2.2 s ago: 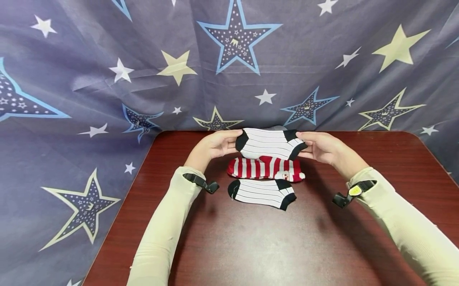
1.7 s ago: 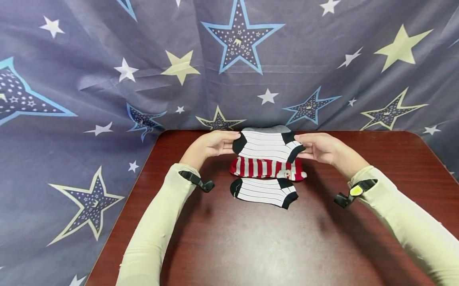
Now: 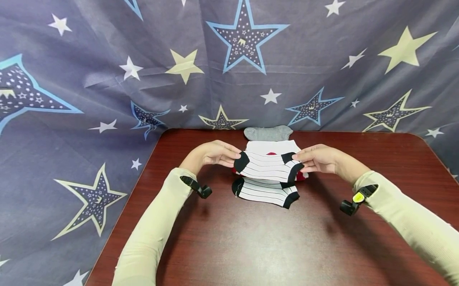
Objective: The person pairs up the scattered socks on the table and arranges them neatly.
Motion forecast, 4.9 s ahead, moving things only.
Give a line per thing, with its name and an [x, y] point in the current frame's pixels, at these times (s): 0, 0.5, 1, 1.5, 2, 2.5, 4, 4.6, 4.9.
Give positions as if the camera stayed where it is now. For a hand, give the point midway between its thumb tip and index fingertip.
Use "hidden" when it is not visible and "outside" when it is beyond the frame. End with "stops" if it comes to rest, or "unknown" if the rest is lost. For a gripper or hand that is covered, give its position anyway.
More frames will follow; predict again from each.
white pinstriped sock with black toe and heel: [269, 167] [268, 173] [267, 177] [267, 180] [267, 182] [268, 184] [267, 187] stops
left hand: [234, 156] [235, 159] [236, 162] [238, 163] [239, 165] [240, 167] [239, 171] stops
right hand: [286, 158] [285, 162] [283, 164] [283, 166] [282, 168] [282, 170] [281, 174] stops

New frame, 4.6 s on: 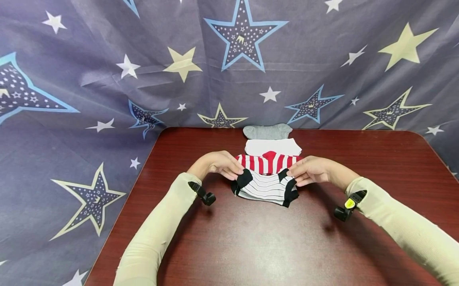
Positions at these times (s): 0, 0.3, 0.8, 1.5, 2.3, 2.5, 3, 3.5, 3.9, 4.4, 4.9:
left hand: [236, 171] [236, 172] [235, 173] [234, 175] [233, 177] stops
right hand: [281, 174] [282, 175] [284, 177] [285, 181] [286, 184] stops

